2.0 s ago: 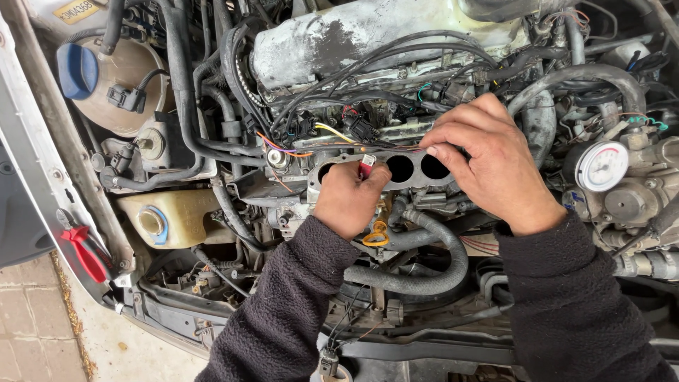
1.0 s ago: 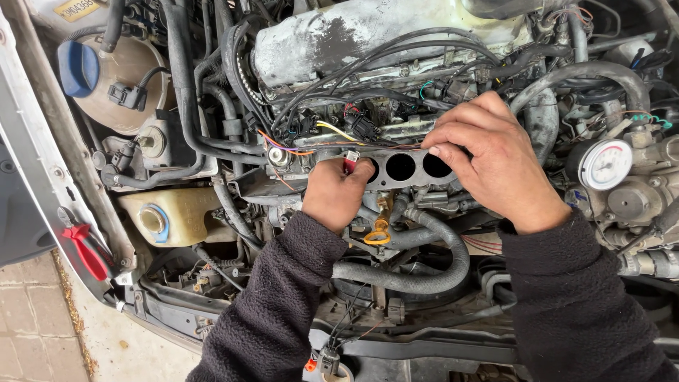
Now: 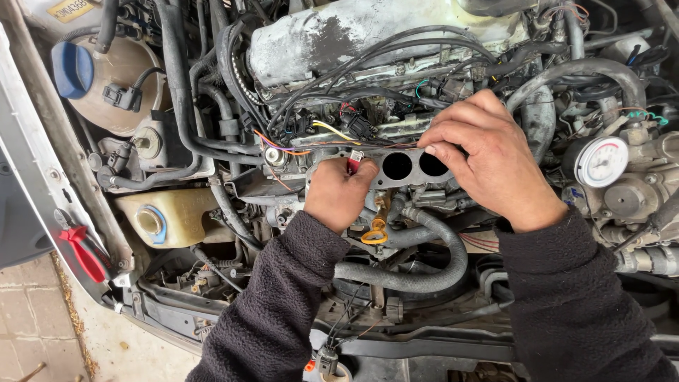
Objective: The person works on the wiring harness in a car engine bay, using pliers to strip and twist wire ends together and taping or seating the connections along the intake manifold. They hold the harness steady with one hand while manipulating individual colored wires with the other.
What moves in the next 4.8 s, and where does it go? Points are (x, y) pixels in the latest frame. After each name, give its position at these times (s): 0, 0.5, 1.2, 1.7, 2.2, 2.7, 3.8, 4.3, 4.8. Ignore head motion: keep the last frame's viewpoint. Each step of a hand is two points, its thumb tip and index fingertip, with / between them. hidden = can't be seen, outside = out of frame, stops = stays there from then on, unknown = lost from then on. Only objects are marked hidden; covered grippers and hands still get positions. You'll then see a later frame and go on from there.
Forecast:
red lighter: (354, 161) (355, 162) (354, 165) (358, 170) (357, 171) (371, 170) (340, 165) (347, 164) (336, 163)
left hand: (373, 163)/(359, 184) (373, 165)/(361, 184) (370, 166)/(360, 185) (373, 173)/(362, 189) (374, 172)/(364, 190) (389, 174)/(375, 190) (358, 166)/(343, 181) (366, 167)/(349, 181) (353, 165)/(340, 182)
right hand: (428, 151)/(427, 144) (428, 150)/(428, 143) (410, 162)/(433, 148) (400, 165)/(411, 153) (401, 166)/(413, 154) (403, 165)/(413, 154) stops

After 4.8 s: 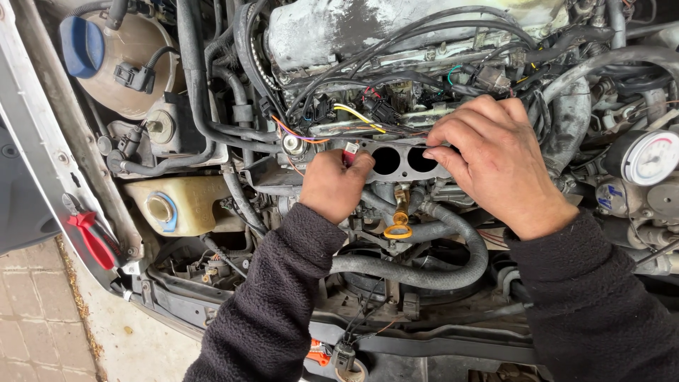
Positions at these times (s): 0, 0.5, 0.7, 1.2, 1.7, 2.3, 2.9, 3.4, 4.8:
red lighter: (350, 154) (344, 153) (342, 153) (335, 153) (364, 157) (353, 155) (330, 151) stops
left hand: (369, 156)/(353, 174) (363, 155)/(349, 174) (360, 154)/(346, 173) (354, 153)/(340, 172) (385, 159)/(363, 174) (372, 157)/(356, 173) (349, 153)/(334, 168) (342, 154)/(328, 166) (344, 154)/(335, 169)

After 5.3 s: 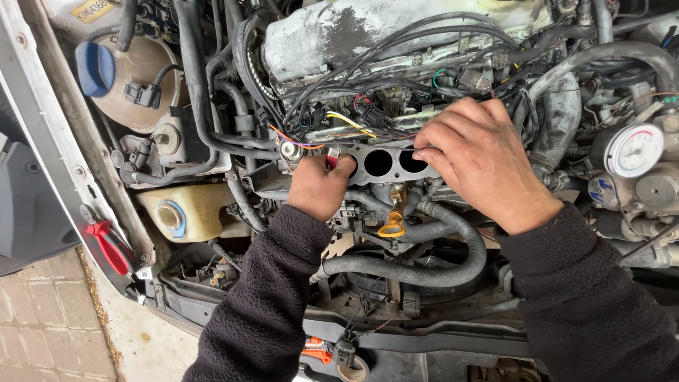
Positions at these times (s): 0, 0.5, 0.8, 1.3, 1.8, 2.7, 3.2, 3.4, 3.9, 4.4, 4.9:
red lighter: (332, 158) (350, 159) (365, 162) (386, 167) (403, 166) (403, 163) (374, 159) (367, 156) (347, 154) (330, 155) (316, 156)
left hand: (351, 159)/(339, 176) (368, 161)/(355, 177) (383, 166)/(365, 182) (405, 170)/(388, 188) (422, 172)/(404, 186) (422, 168)/(403, 184) (394, 162)/(379, 173) (385, 159)/(370, 172) (365, 155)/(352, 172) (348, 155)/(340, 174) (335, 155)/(337, 171)
right hand: (414, 158)/(426, 148) (414, 158)/(426, 148) (415, 159)/(427, 148) (421, 157)/(425, 146) (428, 154)/(434, 137) (434, 152)/(442, 136) (434, 152)/(441, 137) (435, 152)/(441, 136) (434, 152)/(440, 139) stops

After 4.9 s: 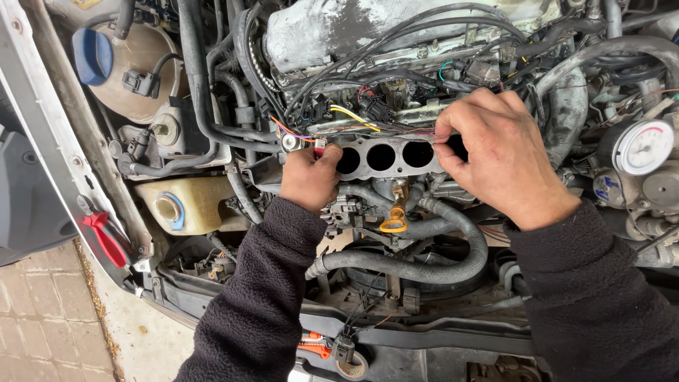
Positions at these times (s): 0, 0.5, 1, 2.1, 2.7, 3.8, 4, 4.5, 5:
red lighter: (319, 149) (311, 147) (313, 148) (357, 151) (396, 157) (305, 378) (251, 363) (193, 274) (191, 296)
thin dark wire with stripped copper end: (423, 135) (424, 133) (424, 133) (424, 132) (424, 133) (426, 130) (453, 115) (462, 124) (426, 133)
left hand: (338, 148)/(340, 164) (331, 145)/(332, 162) (332, 147)/(331, 164) (378, 153)/(366, 168) (416, 158)/(399, 174) (317, 380)/(310, 353) (264, 367)/(249, 348) (203, 278)/(189, 260) (190, 294)/(165, 272)
right hand: (441, 145)/(450, 135) (442, 145)/(450, 135) (441, 146)/(449, 135) (441, 146)/(450, 133) (442, 148)/(451, 135) (436, 134)/(444, 126) (475, 122)/(485, 121) (471, 150)/(479, 148) (452, 319)/(467, 304)

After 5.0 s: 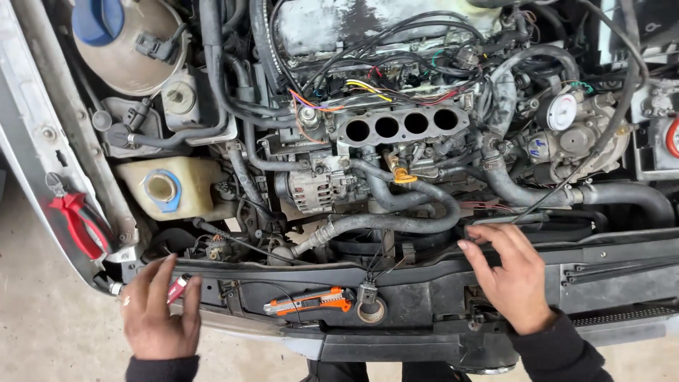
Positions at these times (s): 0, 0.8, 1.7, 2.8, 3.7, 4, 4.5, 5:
thin dark wire with stripped copper end: (430, 100) (423, 110) (405, 108) (401, 118) (399, 115) (397, 116) (410, 104) (410, 105)
black heat-shrink tube: hidden hidden hidden hidden hidden (317, 298) (395, 108) (388, 91)
left hand: (196, 278)/(168, 256) (372, 107)/(369, 101) (401, 117)/(400, 96) (391, 123)/(392, 113) (291, 325)/(303, 300) (301, 308)/(305, 289) (383, 110)/(384, 98) (382, 98)/(384, 82)
right hand: (462, 245)/(473, 230) (462, 74)/(464, 63) (409, 113)/(412, 104) (406, 122)/(410, 115) (411, 114)/(413, 107) (402, 115)/(409, 110) (414, 107)/(418, 95) (419, 102)/(422, 91)

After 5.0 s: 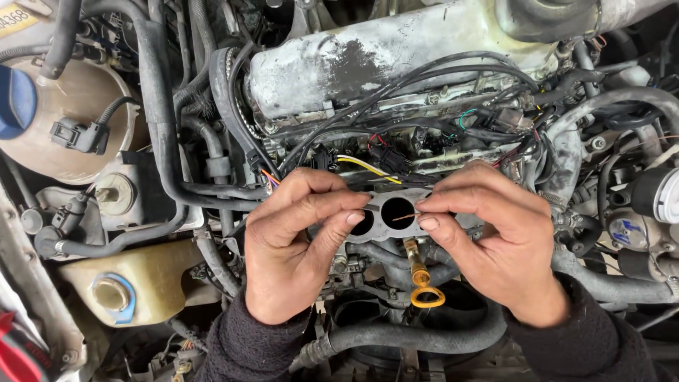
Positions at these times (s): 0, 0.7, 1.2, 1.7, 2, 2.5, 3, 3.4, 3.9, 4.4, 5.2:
thin dark wire with stripped copper end: (408, 215) (395, 220) (399, 220) (399, 219) (393, 222) (403, 221) (411, 213) (412, 209) (412, 208) (414, 203) (418, 199)
black heat-shrink tube: (370, 207) (366, 227) (373, 224) (376, 223) (382, 224) (390, 223) (401, 217) (402, 214) (404, 211) (406, 207) (411, 200)
left hand: (362, 215)/(362, 196) (364, 234)/(357, 219) (367, 231)/(362, 219) (367, 230)/(362, 218) (373, 233)/(370, 220) (380, 233)/(379, 217) (392, 228)/(393, 209) (399, 226)/(402, 208) (404, 223)/(403, 208) (399, 221)/(402, 204) (402, 213)/(405, 196)
right hand: (421, 216)/(426, 200) (405, 222)/(413, 207) (406, 222)/(414, 208) (405, 223)/(413, 210) (400, 229)/(407, 211) (399, 231)/(403, 209) (410, 217)/(414, 202) (415, 212)/(421, 201) (417, 213)/(423, 202) (422, 209)/(425, 194) (424, 202)/(429, 192)

